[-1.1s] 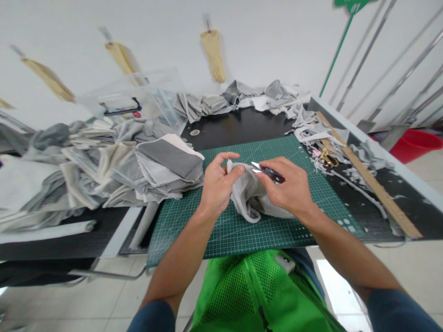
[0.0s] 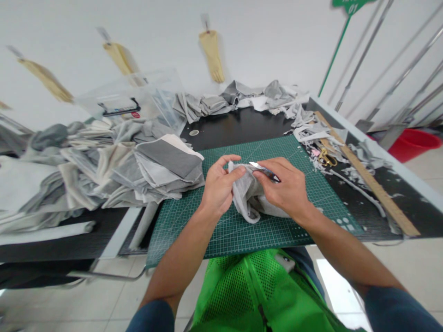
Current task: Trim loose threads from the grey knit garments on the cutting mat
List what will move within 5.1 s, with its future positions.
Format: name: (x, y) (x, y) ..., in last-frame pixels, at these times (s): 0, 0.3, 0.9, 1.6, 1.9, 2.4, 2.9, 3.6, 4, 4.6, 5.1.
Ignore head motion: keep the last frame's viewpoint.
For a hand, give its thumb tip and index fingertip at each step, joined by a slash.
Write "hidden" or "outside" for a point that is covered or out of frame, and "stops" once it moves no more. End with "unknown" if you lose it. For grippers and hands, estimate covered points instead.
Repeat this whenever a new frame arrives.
left hand: (249, 168)/(238, 159) (250, 168)/(238, 159) (250, 168)/(238, 159) (253, 169)/(239, 157) (254, 170)/(240, 157) (253, 170)/(241, 158) (254, 169)/(246, 162) (246, 173)/(240, 171) (252, 169)/(236, 169) (252, 169)/(237, 163) (254, 170)/(238, 163)
right hand: (258, 172)/(254, 168) (258, 172)/(254, 168) (259, 172)/(254, 169) (256, 174)/(253, 168) (257, 173)/(254, 169) (258, 172)/(253, 171) (255, 174)/(257, 165) (260, 173)/(262, 173) (258, 172)/(261, 166) (256, 174)/(253, 166) (257, 172)/(253, 167)

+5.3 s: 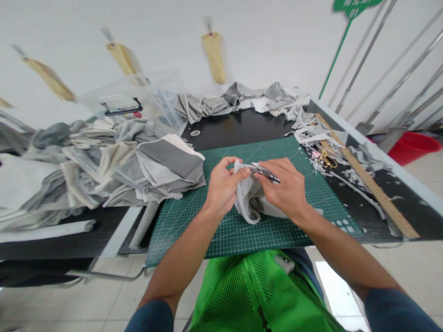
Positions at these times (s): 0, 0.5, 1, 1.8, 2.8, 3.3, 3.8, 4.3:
right hand: (258, 173)/(255, 167) (259, 172)/(254, 169) (260, 172)/(257, 167) (258, 175)/(255, 169) (260, 173)/(265, 165) (262, 172)/(263, 165) (258, 175)/(258, 170) (261, 173)/(261, 169)

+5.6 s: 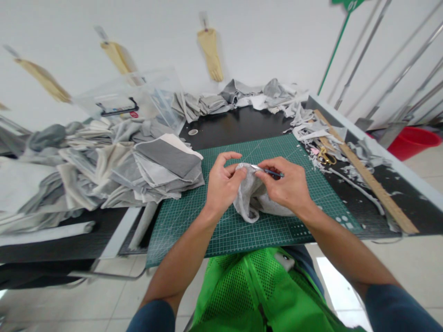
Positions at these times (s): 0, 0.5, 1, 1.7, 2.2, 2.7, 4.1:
left hand: (251, 169)/(240, 158) (248, 166)/(239, 163) (249, 167)/(238, 163) (251, 170)/(242, 167) (252, 170)/(242, 167) (252, 170)/(242, 166) (248, 168)/(237, 165)

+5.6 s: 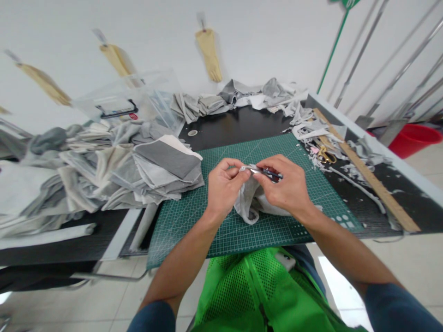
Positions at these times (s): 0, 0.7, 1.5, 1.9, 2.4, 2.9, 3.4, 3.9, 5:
black thread snips: (265, 172) (264, 172) (264, 173) (264, 172) (264, 173) (265, 173) (265, 173) (273, 164) (271, 172)
left hand: (253, 171)/(243, 169) (252, 168)/(249, 168) (256, 170)/(255, 170) (257, 171)/(256, 170) (255, 169)/(255, 171) (256, 170)/(256, 171) (256, 171)/(255, 172) (252, 168)/(249, 170) (247, 178)/(241, 166)
right hand: (257, 174)/(255, 170) (256, 174)/(256, 168) (256, 174)/(255, 171) (256, 175)/(255, 171) (256, 175)/(255, 172) (256, 174)/(255, 171) (256, 175)/(255, 172) (261, 168)/(264, 160) (253, 178)/(258, 179)

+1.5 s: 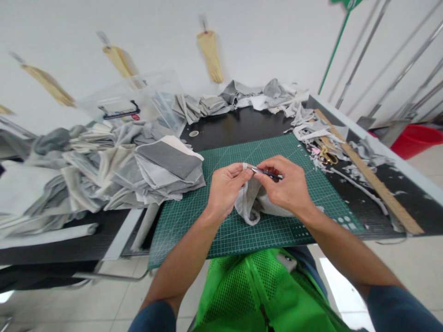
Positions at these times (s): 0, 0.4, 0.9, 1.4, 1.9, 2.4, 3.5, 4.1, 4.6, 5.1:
black thread snips: (266, 173) (266, 173) (266, 173) (267, 174) (266, 174) (275, 165) (273, 173) (274, 171) (276, 169) (273, 167)
left hand: (258, 171)/(257, 171) (258, 172)/(257, 171) (257, 170)/(257, 171) (257, 171)/(257, 172) (258, 172)/(256, 173) (253, 168)/(251, 170) (249, 179)/(242, 166) (252, 174)/(243, 171) (240, 162)/(236, 162) (243, 164)/(232, 163)
right hand: (257, 174)/(257, 172) (257, 175)/(257, 172) (258, 176)/(257, 173) (258, 175)/(256, 172) (258, 176)/(257, 173) (263, 169)/(265, 161) (255, 178)/(260, 179) (256, 176)/(260, 176) (260, 171)/(264, 172) (261, 171)/(259, 163)

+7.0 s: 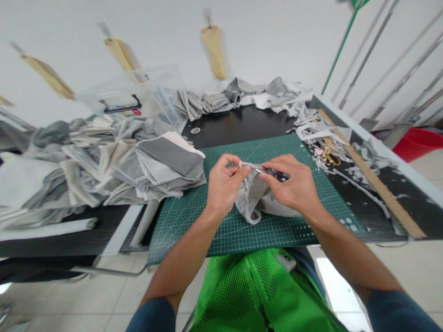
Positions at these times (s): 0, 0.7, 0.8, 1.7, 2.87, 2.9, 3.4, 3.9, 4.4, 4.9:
left hand: (255, 166)/(241, 166) (258, 168)/(244, 167) (257, 167)/(244, 166) (255, 167)/(250, 165) (260, 170)/(250, 167) (260, 170)/(250, 167) (261, 171)/(251, 169) (256, 167)/(256, 168) stops

